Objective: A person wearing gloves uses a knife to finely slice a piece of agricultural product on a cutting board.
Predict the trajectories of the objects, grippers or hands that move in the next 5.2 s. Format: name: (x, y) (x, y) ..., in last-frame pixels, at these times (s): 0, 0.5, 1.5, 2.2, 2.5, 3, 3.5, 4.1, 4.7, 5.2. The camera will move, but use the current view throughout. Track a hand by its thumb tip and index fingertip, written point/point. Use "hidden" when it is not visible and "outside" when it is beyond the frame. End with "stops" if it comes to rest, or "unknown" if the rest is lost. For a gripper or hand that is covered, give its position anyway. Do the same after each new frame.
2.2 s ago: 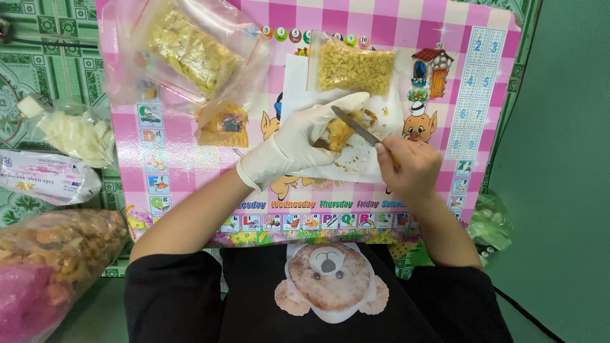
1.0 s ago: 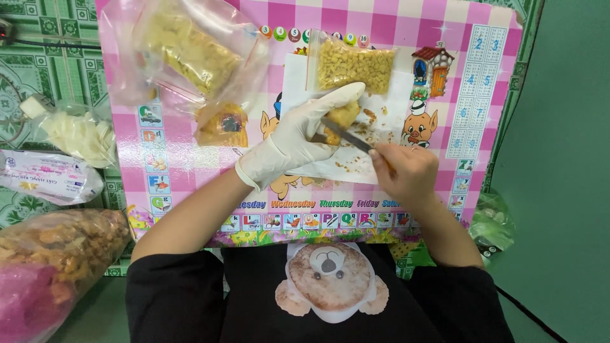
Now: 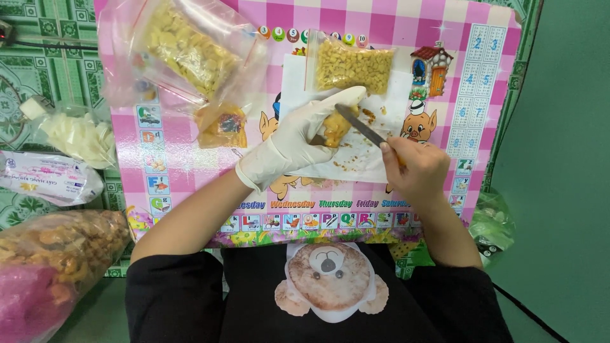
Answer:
piece of ginger root: (337, 126) (338, 125) (335, 119) (335, 120) (329, 118) (329, 113) (335, 120) (335, 115) stops
left hand: (348, 150)/(359, 91) (343, 152)/(354, 87) (337, 146)/(345, 70) (341, 151)/(346, 75) (343, 152)/(349, 78) (328, 151)/(333, 68) (331, 149)/(342, 70) (334, 150)/(350, 71) (336, 147)/(350, 72) (334, 145)/(349, 69)
right hand: (384, 143)/(387, 147) (384, 142)/(386, 149) (385, 146)/(385, 150) (386, 144)/(384, 149) (381, 144)/(383, 147) (383, 143)/(379, 141) (392, 142)/(387, 142) (395, 141)/(377, 130) (397, 137)/(376, 130) (380, 144)/(364, 140)

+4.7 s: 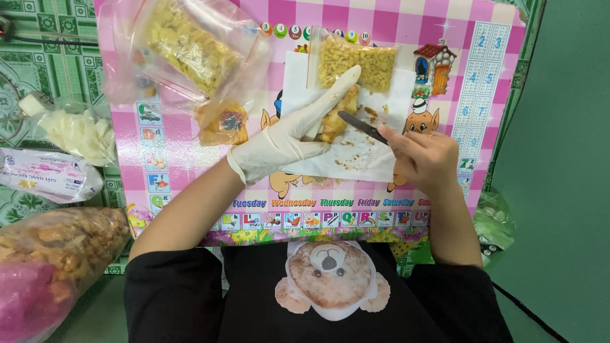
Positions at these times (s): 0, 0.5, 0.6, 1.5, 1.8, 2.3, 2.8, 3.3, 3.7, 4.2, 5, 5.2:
small knife with orange handle: (377, 135) (365, 143) (374, 136) (365, 138) (366, 139) (362, 142) (366, 140) (368, 137) (367, 139) (367, 139) (361, 143) (368, 137)
left hand: (338, 147)/(353, 71) (336, 144)/(352, 68) (326, 150)/(353, 75) (338, 143)/(349, 73) (334, 144)/(349, 73) (337, 142)/(344, 71) (331, 144)/(350, 74) (339, 146)/(350, 70) (315, 148)/(349, 72) stops
right hand: (399, 137)/(378, 129) (382, 144)/(366, 140) (395, 135)/(376, 131) (382, 138)/(367, 135) (381, 139)/(368, 133) (376, 146)/(366, 139) (388, 140)/(369, 136) (385, 138)/(371, 133) (380, 141)/(370, 134) (386, 140)/(369, 136) (377, 142)/(363, 141) (380, 142)/(372, 133)

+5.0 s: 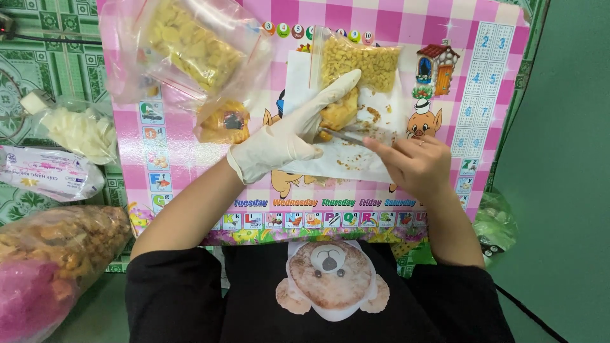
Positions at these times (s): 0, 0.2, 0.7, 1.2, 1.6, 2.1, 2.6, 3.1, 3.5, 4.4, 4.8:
small knife with orange handle: (363, 143) (371, 136) (372, 135) (360, 143) (364, 141) (372, 136) (368, 143) (375, 139) stops
left hand: (322, 153)/(354, 78) (320, 150)/(353, 75) (318, 147)/(351, 75) (320, 154)/(354, 75) (319, 165)/(354, 75) (314, 164)/(359, 82) (303, 172)/(364, 90) (331, 107)/(356, 70) (339, 121)/(357, 71) stops
right hand: (380, 142)/(366, 141) (383, 142)/(374, 132) (388, 134)/(375, 130) (380, 148)/(362, 143) (382, 143)/(364, 140) (389, 140)/(374, 134) (385, 146)/(368, 141) (389, 139)/(380, 134) (390, 139)/(380, 134) (388, 139)/(371, 139) (389, 138)/(378, 134)

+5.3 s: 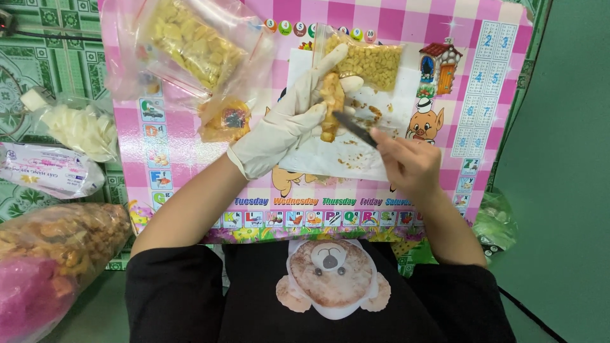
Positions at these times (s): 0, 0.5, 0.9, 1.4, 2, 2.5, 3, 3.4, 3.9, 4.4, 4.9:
piece of ginger root: (332, 104) (332, 107) (334, 109) (337, 112) (340, 121) (340, 124) (340, 125) (342, 125) (342, 126) (340, 126) (336, 113)
small knife with orange handle: (370, 139) (364, 143) (368, 141) (369, 141) (368, 143) (357, 152) (362, 142) (362, 148) (362, 144) (360, 144) (365, 139)
left hand: (334, 106)/(342, 53) (324, 103)/(344, 57) (330, 103)/(348, 59) (334, 107)/(350, 65) (338, 118)/(357, 73) (347, 123)/(362, 80) (340, 117)/(357, 82) (342, 120)/(360, 82) (342, 121)/(361, 80) (341, 115)/(361, 79) (338, 110)/(345, 61)
right hand: (386, 141)/(377, 133) (376, 145)/(369, 137) (383, 140)/(371, 135) (382, 139)/(370, 134) (385, 137)/(367, 138) (371, 148)/(349, 151) (378, 142)/(358, 142) (375, 144)/(356, 147) (372, 143)/(355, 141) (370, 141)/(354, 144) (378, 140)/(361, 137)

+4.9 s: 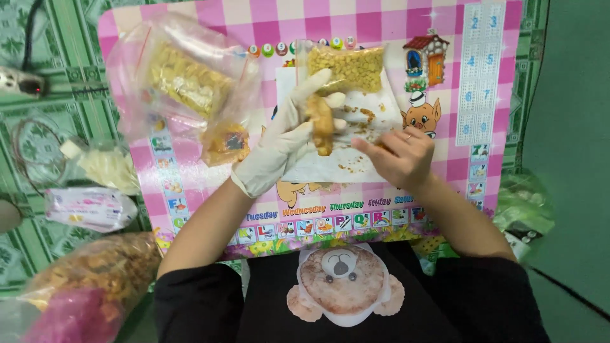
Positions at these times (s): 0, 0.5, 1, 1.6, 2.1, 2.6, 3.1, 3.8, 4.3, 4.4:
piece of ginger root: (321, 123) (319, 117) (313, 115) (312, 116) stops
small knife with orange handle: (358, 143) (357, 149) (360, 149) (349, 148) stops
left hand: (321, 120)/(324, 72) (320, 123)/(317, 77) (316, 120)/(302, 87) (318, 118)/(297, 85) (315, 119)/(292, 89) stops
right hand: (371, 142)/(354, 141) (375, 143)/(354, 147) (369, 163)/(362, 143) (359, 162)/(352, 142) stops

